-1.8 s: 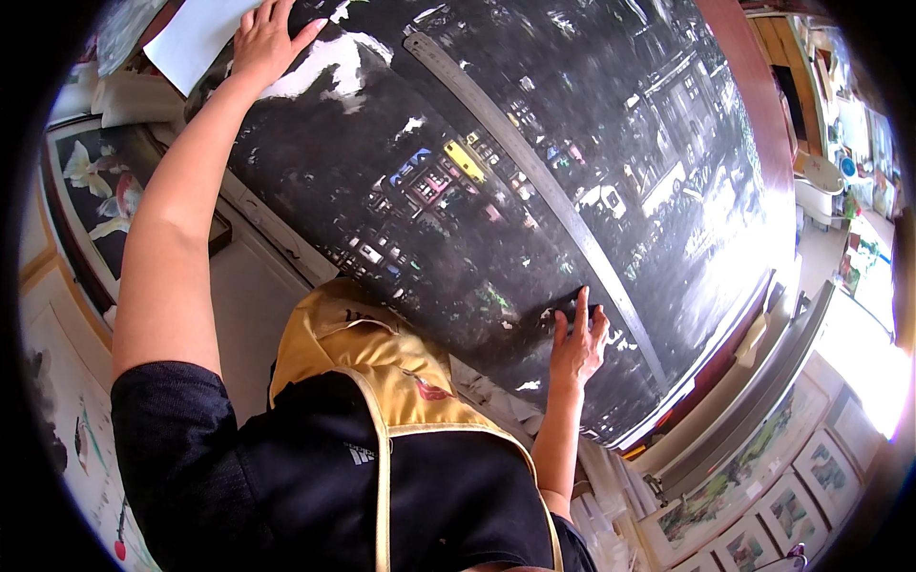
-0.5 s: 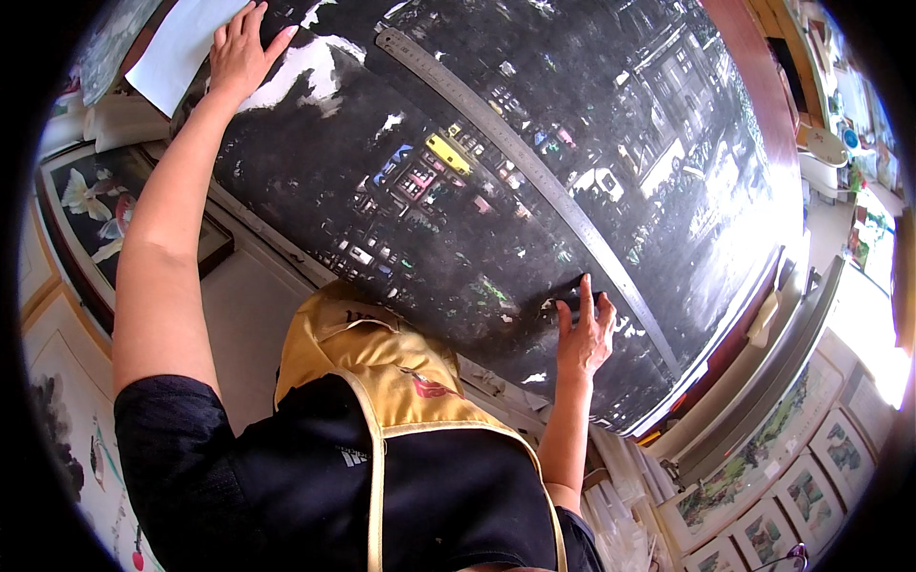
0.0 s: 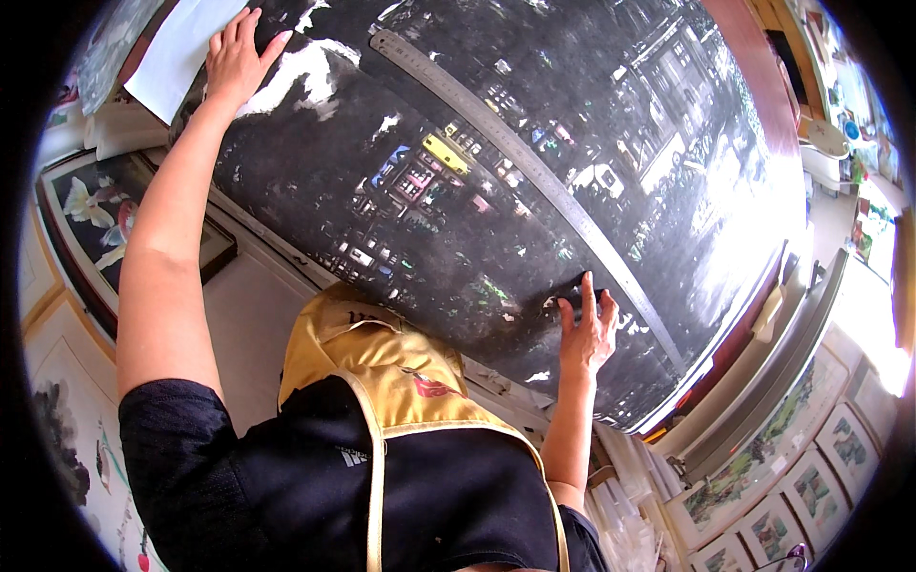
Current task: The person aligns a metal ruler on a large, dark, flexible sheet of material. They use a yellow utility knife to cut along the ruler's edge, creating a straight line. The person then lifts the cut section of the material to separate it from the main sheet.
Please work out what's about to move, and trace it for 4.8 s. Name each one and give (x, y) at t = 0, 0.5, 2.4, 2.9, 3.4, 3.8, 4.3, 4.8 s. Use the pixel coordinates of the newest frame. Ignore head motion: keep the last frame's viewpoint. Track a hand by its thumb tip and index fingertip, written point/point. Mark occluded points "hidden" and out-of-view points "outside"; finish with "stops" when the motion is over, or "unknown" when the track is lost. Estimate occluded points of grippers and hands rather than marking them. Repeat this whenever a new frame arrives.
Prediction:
long dark painted paper strip: (458, 267) (459, 259) (491, 288) (488, 296) (486, 294) (490, 291) stops
left hand: (278, 35)/(255, 8) (301, 23)/outside (478, 244)/(507, 201) (478, 249)/(505, 204) (475, 247)/(504, 204) (472, 252)/(499, 206) (473, 250)/(501, 208) (477, 255)/(503, 212)
right hand: (561, 301)/(588, 274) (558, 301)/(585, 273) (655, 384)/(659, 389) (659, 391)/(662, 391) (658, 387)/(659, 389) (658, 386)/(656, 389) (660, 387)/(661, 391) (662, 391)/(665, 388)

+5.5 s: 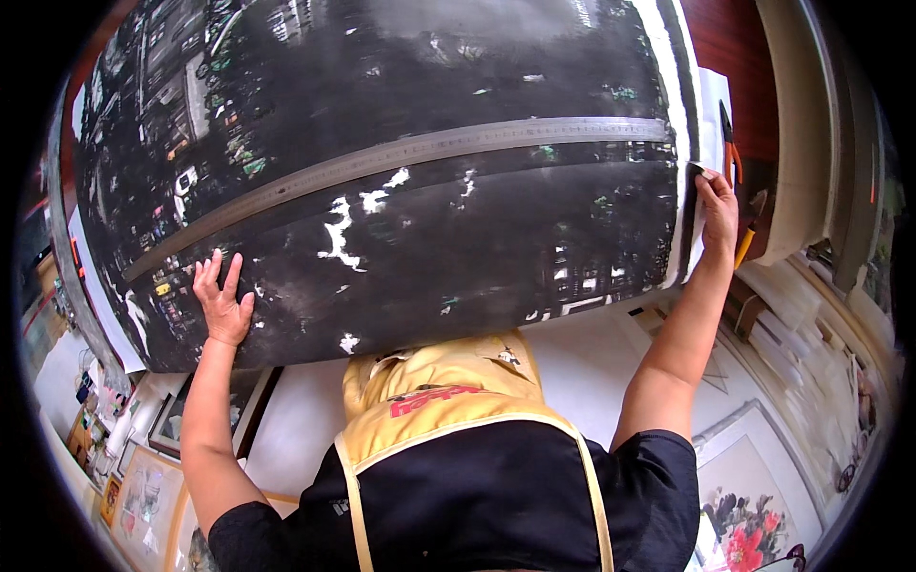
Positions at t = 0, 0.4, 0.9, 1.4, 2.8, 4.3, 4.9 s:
small tacking iron with yellow handle: (751, 230) (751, 230) (751, 230) (760, 245) (190, 285) (198, 276) (201, 274)
left hand: (251, 290)/(238, 256) (259, 289)/(245, 255) (262, 286)/(251, 252) (265, 277)/(255, 243) (281, 280)/(261, 248) (281, 284)/(243, 246) (281, 284)/(243, 247)
right hand: (697, 175)/(696, 167) (712, 177)/(718, 172) (758, 214)/(764, 223) (753, 234)/(760, 239) (259, 277)/(270, 258) (259, 276)/(264, 251) (259, 277)/(263, 248)

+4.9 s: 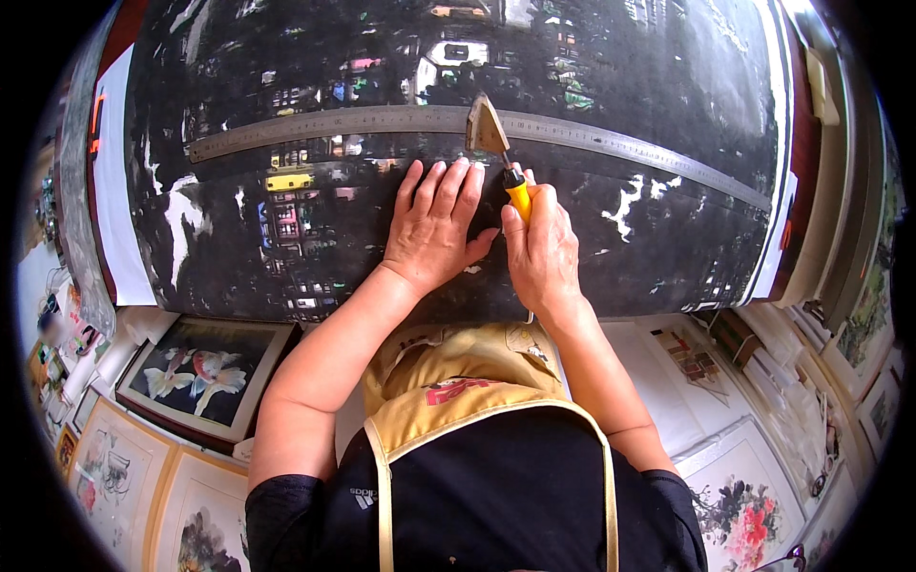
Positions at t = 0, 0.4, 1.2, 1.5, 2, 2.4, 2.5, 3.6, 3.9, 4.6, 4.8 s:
small tacking iron with yellow handle: (512, 176) (511, 177) (521, 140) (517, 140) (512, 139) (514, 141) (515, 141) (555, 210) (551, 212) (577, 193) (601, 182)
left hand: (487, 229)/(480, 169) (492, 227)/(484, 169) (487, 233)/(497, 191) (488, 235)/(497, 191) (488, 234)/(497, 192) (489, 235)/(497, 191) (490, 234)/(497, 191) (491, 234)/(492, 193) (491, 235)/(486, 195) (493, 236)/(480, 196) (486, 232)/(479, 193)
right hand: (506, 212)/(523, 181) (508, 212)/(523, 178) (522, 189)/(538, 162) (524, 188)/(535, 159) (524, 184)/(535, 158) (526, 180)/(534, 159) (526, 180)/(535, 158) (575, 234)/(576, 226) (573, 234)/(573, 225) (585, 217)/(588, 209) (589, 203)/(566, 204)

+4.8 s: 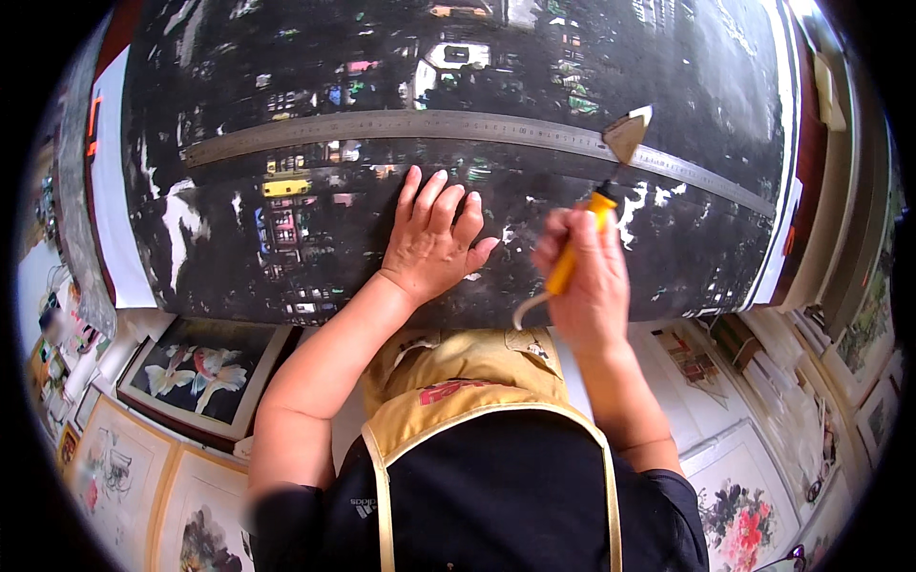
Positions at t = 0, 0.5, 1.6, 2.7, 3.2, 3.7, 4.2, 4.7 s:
small tacking iron with yellow handle: (604, 192) (539, 177) (591, 195) (580, 188) (553, 189) (552, 233) (504, 225) (451, 207)
long dark painted paper strip: (504, 246) (504, 246) (308, 253) (378, 243) (403, 251) stops
left hand: (486, 237)/(478, 198) (449, 234)/(450, 189) (160, 223)/(141, 217) (166, 237)/(152, 211) (169, 234)/(156, 202) stops
right hand: (592, 213)/(568, 214) (519, 192)/(515, 172) (578, 200)/(580, 179) (560, 201)/(564, 182) (537, 204)/(537, 183) (536, 256)/(540, 248) (511, 246)/(526, 244) (467, 228)/(477, 225)

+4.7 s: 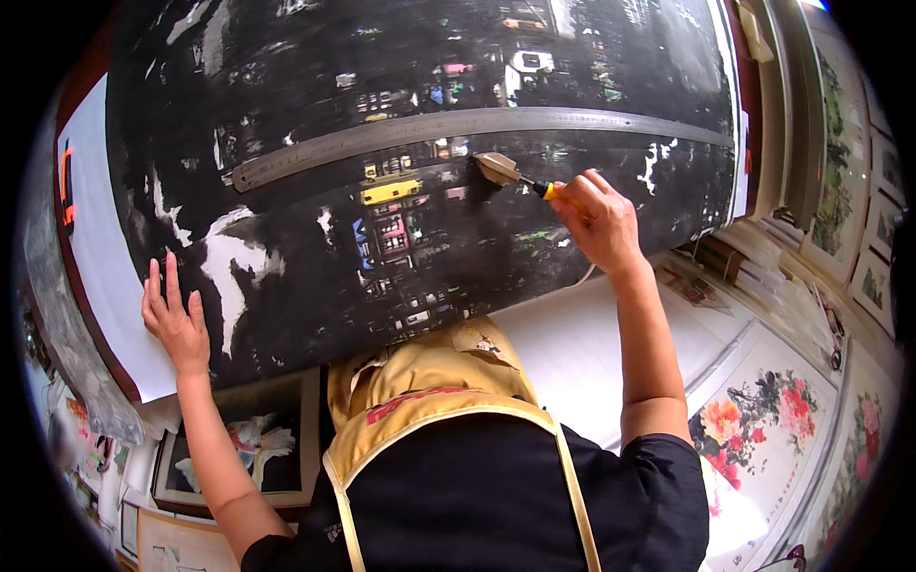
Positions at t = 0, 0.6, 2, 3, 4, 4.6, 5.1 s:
small tacking iron with yellow handle: (538, 187) (464, 191) (377, 215) (341, 218) (207, 252) (213, 246) (176, 262)
long dark painted paper strip: (490, 236) (490, 236) (385, 274) (338, 294) (254, 305) stops
left hand: (191, 290)/(171, 257) (195, 288)/(175, 256) (171, 270)/(161, 248) (167, 276)/(160, 256) (164, 283)/(144, 256) (167, 292)/(158, 280) (166, 292)/(155, 283)
right hand: (557, 201)/(564, 197) (490, 197)/(494, 190) (395, 227)/(401, 214) (361, 225)/(363, 214) (221, 253)/(222, 249) (226, 248)/(223, 242) (186, 263)/(188, 258)

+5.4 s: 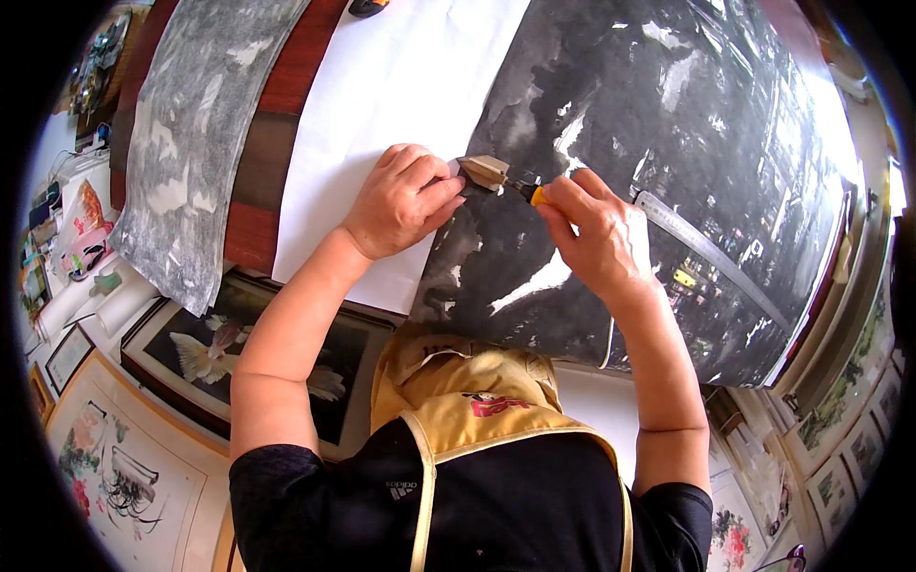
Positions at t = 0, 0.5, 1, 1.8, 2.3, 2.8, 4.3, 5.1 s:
small tacking iron with yellow handle: (527, 190) (600, 254) (594, 246) (594, 245) (651, 263) (713, 353) (782, 395) (785, 346)
left hand: (451, 200)/(458, 186) (458, 201)/(471, 168) (455, 199)/(470, 170) (454, 195)/(467, 170) (463, 200)/(480, 168) (537, 294)/(576, 247) (752, 350)/(773, 330) (758, 356)/(776, 341)
right hand: (543, 208)/(555, 203) (615, 271)/(623, 261) (609, 263)/(617, 259) (610, 263)/(618, 257) (658, 283)/(664, 276) (712, 367)/(710, 361) (781, 399)/(778, 397) (777, 351)/(780, 349)

